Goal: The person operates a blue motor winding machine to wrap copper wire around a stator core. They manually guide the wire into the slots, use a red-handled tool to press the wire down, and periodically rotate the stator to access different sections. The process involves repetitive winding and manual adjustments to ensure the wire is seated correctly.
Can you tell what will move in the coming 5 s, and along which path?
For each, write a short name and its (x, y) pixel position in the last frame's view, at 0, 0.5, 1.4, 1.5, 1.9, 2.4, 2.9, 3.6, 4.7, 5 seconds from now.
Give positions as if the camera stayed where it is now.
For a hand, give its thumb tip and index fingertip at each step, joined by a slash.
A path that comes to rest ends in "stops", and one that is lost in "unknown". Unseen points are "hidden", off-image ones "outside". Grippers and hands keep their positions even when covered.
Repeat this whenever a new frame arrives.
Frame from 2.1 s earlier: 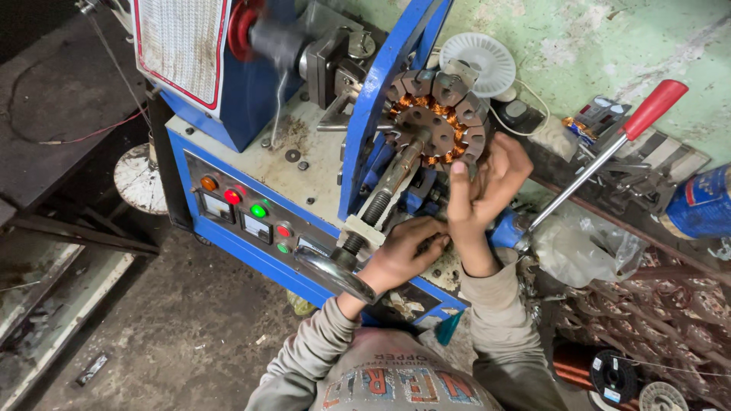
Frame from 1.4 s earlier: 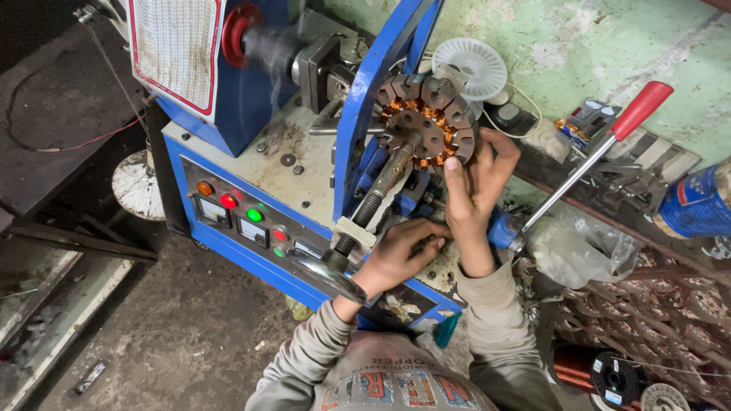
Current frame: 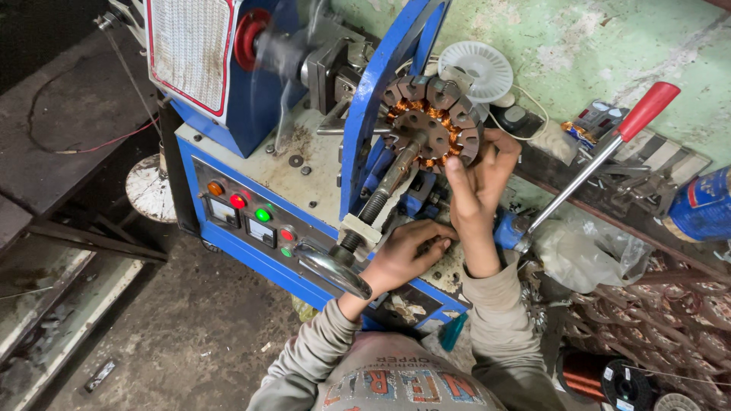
right hand: (452, 160)/(489, 130) (455, 159)/(489, 132) (451, 157)/(488, 133) (453, 156)/(488, 133) (458, 153)/(488, 135) (458, 158)/(487, 135) (459, 155)/(483, 134) (444, 164)/(466, 146) (448, 171)/(462, 146) (450, 171)/(460, 147)

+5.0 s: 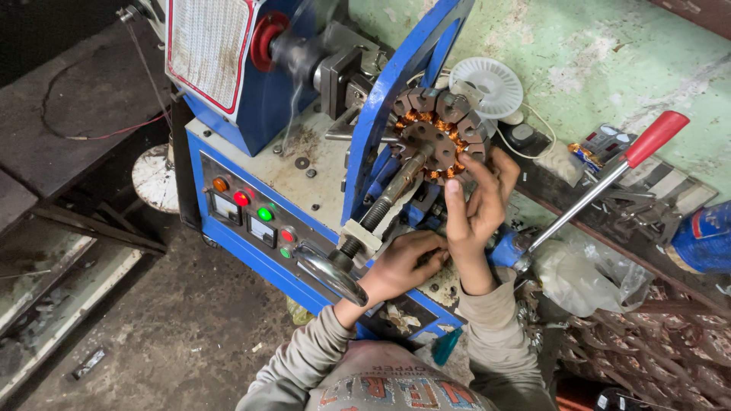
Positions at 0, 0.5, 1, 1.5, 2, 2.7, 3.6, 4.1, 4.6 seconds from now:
left hand: (442, 260)/(447, 250) (442, 260)/(445, 253) (442, 260)/(445, 251) (443, 260)/(445, 251) (443, 260)/(445, 250) (442, 259)/(445, 250) (443, 261)/(446, 252) (444, 262)/(445, 254) (418, 279)/(429, 270)

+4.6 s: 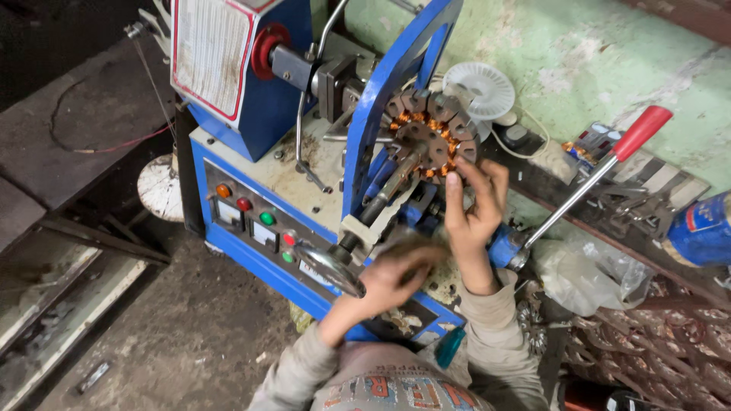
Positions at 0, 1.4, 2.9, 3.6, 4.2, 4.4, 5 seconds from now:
stator core with copper windings: (427, 137) (430, 145) (434, 138) (429, 133) (414, 150) (412, 153) (420, 148)
red-handled metal lever: (598, 174) (612, 307) (632, 193) (595, 179) stops
left hand: (419, 275)/(430, 265) (474, 189)/(401, 145) (452, 186)/(417, 146) (429, 304)/(433, 269) (287, 281)/(279, 275) (297, 273)/(287, 267) (302, 260)/(279, 256)
right hand: (452, 178)/(461, 163) (635, 329)/(640, 324) (689, 121)/(672, 150) (447, 122)/(443, 100) (412, 143)/(397, 136) (409, 152)/(394, 146) (418, 146)/(404, 142)

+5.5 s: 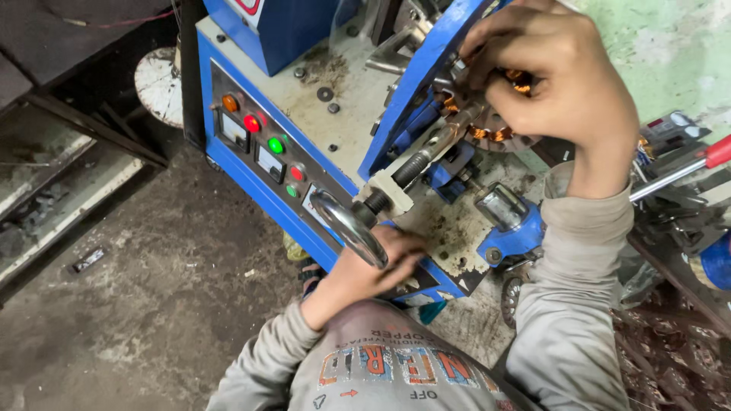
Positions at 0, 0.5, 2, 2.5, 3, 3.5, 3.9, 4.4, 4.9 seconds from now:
stator core with copper windings: (499, 97) (500, 91) (504, 82) (506, 77) (504, 79) (495, 83) (492, 84) (494, 82) (487, 89)
left hand: (411, 258)/(414, 244) (472, 229)/(480, 214) (474, 222)/(478, 210) (474, 221)/(476, 208) (473, 228)/(473, 214) (471, 238)/(471, 223) (472, 239)/(472, 223) (469, 235)/(470, 220) (469, 232)/(467, 221)
right hand: (502, 80)/(486, 78) (501, 80)/(490, 77) (534, 135)/(574, 121) (516, 105)/(537, 86) (505, 118)/(533, 89) (505, 153)/(534, 125) (489, 149)/(532, 116) (491, 145)/(546, 132) (484, 143)/(515, 121)

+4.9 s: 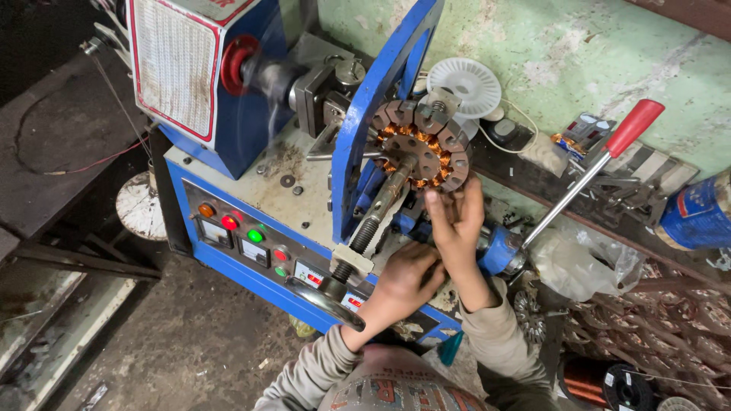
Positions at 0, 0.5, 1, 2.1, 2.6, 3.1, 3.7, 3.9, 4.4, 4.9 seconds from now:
right hand: (431, 192)/(451, 168) (440, 200)/(463, 166) (454, 193)/(457, 185) (463, 172)/(456, 131) (488, 173)/(471, 148) (435, 182)/(447, 156) (429, 183)/(446, 158) (430, 182)/(447, 158) (435, 180)/(443, 165) (437, 175)/(443, 161)

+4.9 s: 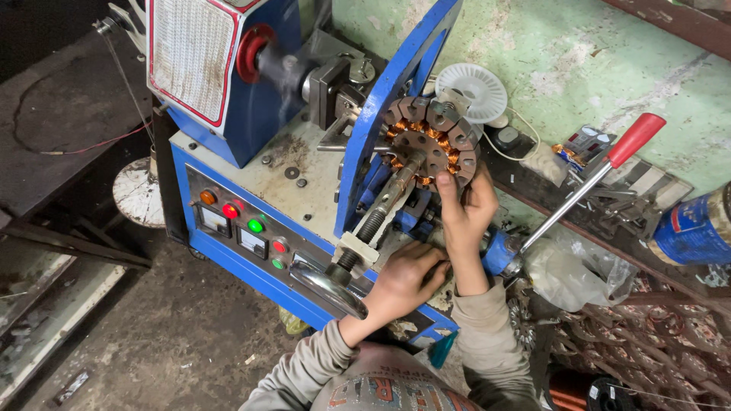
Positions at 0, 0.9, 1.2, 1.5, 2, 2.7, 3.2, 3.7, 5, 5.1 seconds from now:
right hand: (445, 174)/(451, 160) (444, 172)/(450, 154) (438, 183)/(444, 164) (439, 181)/(443, 167) (426, 184)/(435, 169) (415, 185)/(422, 171) (416, 185)/(421, 173) (415, 185)/(422, 172) (421, 187)/(427, 182) (424, 192)/(430, 181)

